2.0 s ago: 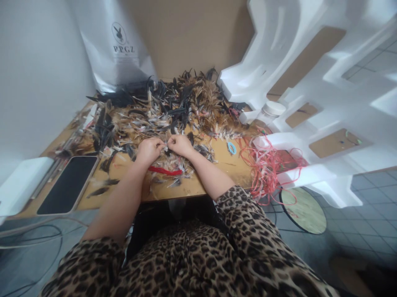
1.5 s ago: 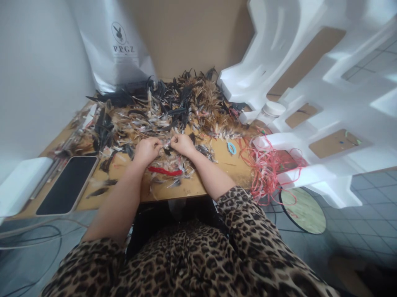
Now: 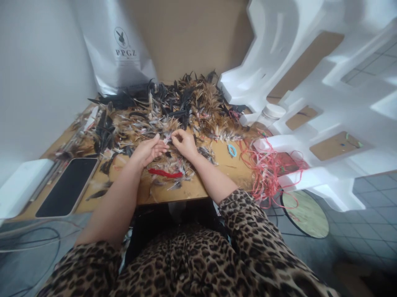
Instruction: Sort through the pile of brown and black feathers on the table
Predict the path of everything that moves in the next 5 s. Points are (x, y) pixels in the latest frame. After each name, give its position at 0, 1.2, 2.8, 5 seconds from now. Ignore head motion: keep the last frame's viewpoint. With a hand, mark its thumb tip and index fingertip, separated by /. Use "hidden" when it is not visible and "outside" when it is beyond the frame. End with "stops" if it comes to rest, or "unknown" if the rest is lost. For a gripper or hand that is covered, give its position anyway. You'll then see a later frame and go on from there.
bunch of golden-brown feathers: (168, 137) (172, 130) (165, 133) (219, 131)
left hand: (160, 135)/(164, 144) (168, 142)/(164, 140) (165, 138)/(160, 139) (160, 137)/(160, 138)

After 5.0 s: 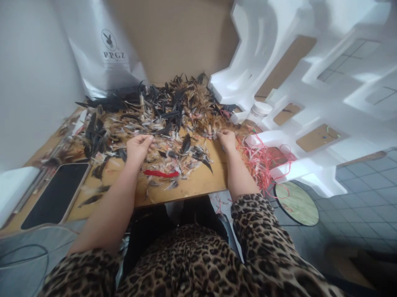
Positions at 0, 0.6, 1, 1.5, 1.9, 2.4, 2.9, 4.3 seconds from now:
left hand: (154, 138)/(154, 139) (139, 132)/(141, 134) (138, 132)/(140, 135) (150, 136)/(150, 139) (146, 135)/(148, 138) (148, 136)/(148, 134) (155, 140)/(155, 137) (158, 141)/(157, 141)
right hand: (218, 133)/(217, 137) (215, 119)/(214, 116) (167, 139)/(166, 141) (165, 141)/(165, 142) (163, 140)/(162, 142) (161, 139)/(163, 138) (161, 140)/(163, 138) (155, 134)/(158, 132)

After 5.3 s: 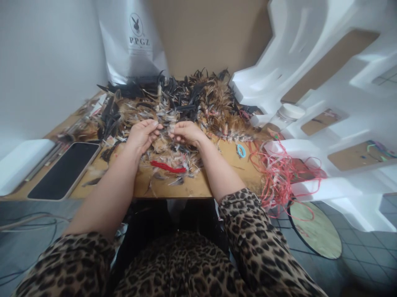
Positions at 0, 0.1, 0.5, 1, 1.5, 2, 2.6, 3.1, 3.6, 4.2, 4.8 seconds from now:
small bunch of brown and white feathers: (170, 132) (168, 129) (168, 127) (167, 125) (165, 122) (167, 123) (156, 117) (157, 118) (158, 119) (164, 124) (167, 127)
left hand: (160, 124)/(158, 124) (162, 126)/(160, 126) (167, 130)/(167, 131) (166, 131)/(165, 127) (167, 130)/(165, 125) (166, 129)/(163, 123) (154, 123)/(151, 120) (155, 124)/(153, 121) (158, 126)/(157, 121) (163, 129)/(163, 125) (168, 132)/(167, 130)
right hand: (169, 131)/(172, 133) (169, 127)/(174, 129) (165, 126)/(170, 129) (170, 120)/(172, 124) (166, 126)/(168, 129) (169, 124)/(172, 128) (174, 133)/(179, 137) (174, 126)/(178, 130) (171, 128)/(175, 132) (170, 130)/(173, 136) (168, 126)/(171, 130)

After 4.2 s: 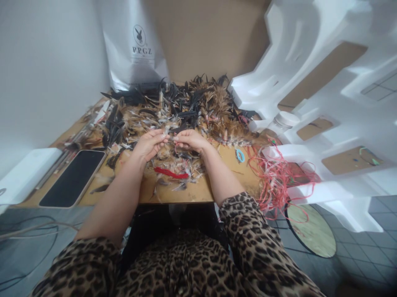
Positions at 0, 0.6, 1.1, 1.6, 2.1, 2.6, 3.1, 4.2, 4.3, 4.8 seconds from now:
small bunch of brown and white feathers: (167, 133) (170, 135) (171, 136) (158, 130) (156, 129) (153, 127) (146, 127) stops
long dark brown feather: hidden hidden hidden hidden hidden hidden (171, 110) (171, 121) (175, 129) hidden
left hand: (166, 137)/(166, 133) (172, 140)/(170, 137) (174, 143)/(170, 140) (161, 132)/(159, 133) (158, 130)/(156, 131) (155, 130)/(154, 130) (147, 127)/(145, 128) stops
right hand: (173, 139)/(176, 144) (171, 135)/(174, 137) (169, 136)/(172, 138) (178, 132)/(178, 134) (175, 142)/(175, 144) (169, 141)/(171, 134) (177, 121)/(176, 124) (182, 126)/(182, 127) (178, 128)/(178, 126) (159, 126)/(158, 127)

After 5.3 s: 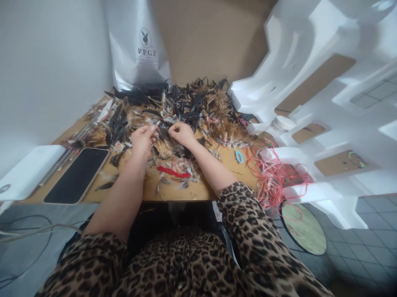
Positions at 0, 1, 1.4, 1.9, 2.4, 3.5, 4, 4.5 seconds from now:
small bunch of brown and white feathers: (155, 127) (167, 132) (169, 135) (171, 135) (173, 137) (166, 130) (165, 129) (163, 128)
brown feather with pale base: hidden hidden hidden hidden hidden (182, 136) (179, 133) (180, 125)
left hand: (155, 127)/(154, 129) (168, 133)/(165, 134) (170, 135)/(166, 135) (171, 136)/(167, 136) (173, 138)/(169, 138) (168, 135)/(166, 136) (167, 134)/(165, 134) (166, 132)/(163, 133)
right hand: (170, 131)/(169, 133) (170, 134)/(170, 136) (172, 138)/(173, 139) (176, 134)/(176, 136) (177, 138)/(177, 139) (182, 144)/(184, 146) (183, 142)/(182, 142) (182, 136)/(183, 137)

